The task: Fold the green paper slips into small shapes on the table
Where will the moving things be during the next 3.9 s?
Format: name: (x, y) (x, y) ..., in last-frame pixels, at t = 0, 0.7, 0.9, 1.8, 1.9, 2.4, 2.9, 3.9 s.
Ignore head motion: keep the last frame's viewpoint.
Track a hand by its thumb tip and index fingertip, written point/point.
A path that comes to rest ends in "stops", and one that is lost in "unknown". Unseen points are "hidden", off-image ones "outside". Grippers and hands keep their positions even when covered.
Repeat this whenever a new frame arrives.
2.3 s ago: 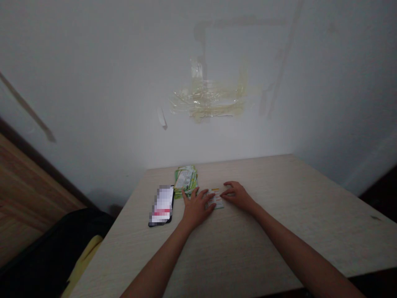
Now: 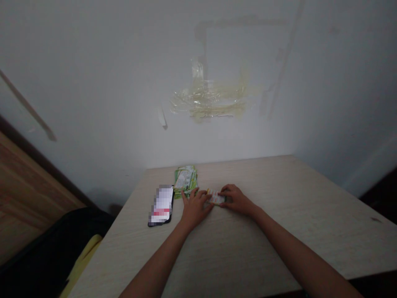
left hand: (212, 204)/(213, 197) (212, 202)/(212, 197) (211, 203)/(205, 185) (211, 204)/(210, 195) (212, 204)/(210, 195) (217, 210)/(212, 192) (214, 208)/(214, 198) (209, 199)/(210, 194)
right hand: (220, 206)/(218, 195) (222, 201)/(219, 200) (223, 195)/(222, 196) (227, 195)/(222, 192) (227, 196)/(221, 192) (227, 200)/(221, 195) (225, 207)/(219, 196) (227, 195)/(224, 193)

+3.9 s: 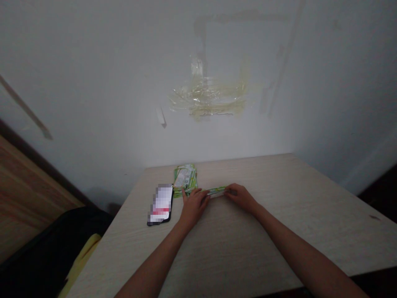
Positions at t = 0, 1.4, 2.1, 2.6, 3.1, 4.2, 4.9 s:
left hand: (208, 198)/(210, 193) (211, 196)/(213, 192) (212, 200)/(216, 194) (215, 204)/(219, 199) (214, 205)/(218, 200) (210, 201)/(213, 196) unknown
right hand: (226, 194)/(224, 192) (223, 194)/(220, 192) (225, 193)/(220, 192) (223, 194)/(219, 190) (223, 194)/(219, 192) (222, 197)/(216, 193) (221, 198)/(215, 195)

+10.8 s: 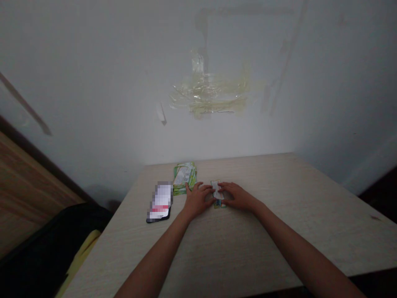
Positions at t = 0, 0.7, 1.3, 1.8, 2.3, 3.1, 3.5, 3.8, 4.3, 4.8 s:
left hand: (215, 200)/(216, 191) (216, 200)/(216, 191) (216, 200)/(216, 191) (216, 200)/(216, 191) (195, 188)/(191, 178) (189, 184)/(183, 173) (191, 184)/(185, 173) (191, 184)/(185, 173) (189, 183)/(183, 173) (196, 189)/(191, 178)
right hand: (222, 203)/(218, 192) (223, 194)/(218, 191) (222, 196)/(219, 192) stops

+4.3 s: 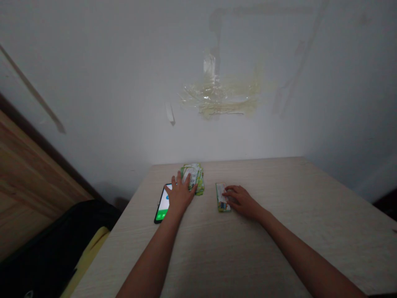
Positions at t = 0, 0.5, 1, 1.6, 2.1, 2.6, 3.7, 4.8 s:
left hand: (196, 185)/(189, 174) (203, 191)/(198, 180) (216, 200)/(217, 192) (216, 199)/(217, 193) (216, 200)/(217, 193) (216, 200)/(217, 193) (208, 201)/(202, 186) (199, 196)/(191, 181)

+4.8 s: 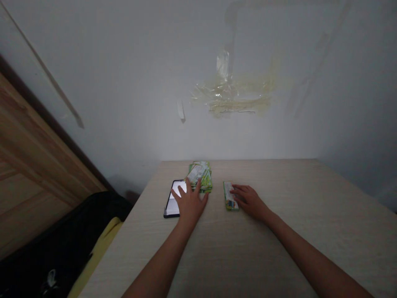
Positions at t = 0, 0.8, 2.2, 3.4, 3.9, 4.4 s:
left hand: (207, 194)/(199, 179) (212, 200)/(208, 185) (210, 200)/(204, 186) (210, 200)/(208, 187) (210, 199)/(207, 187) (225, 203)/(224, 193)

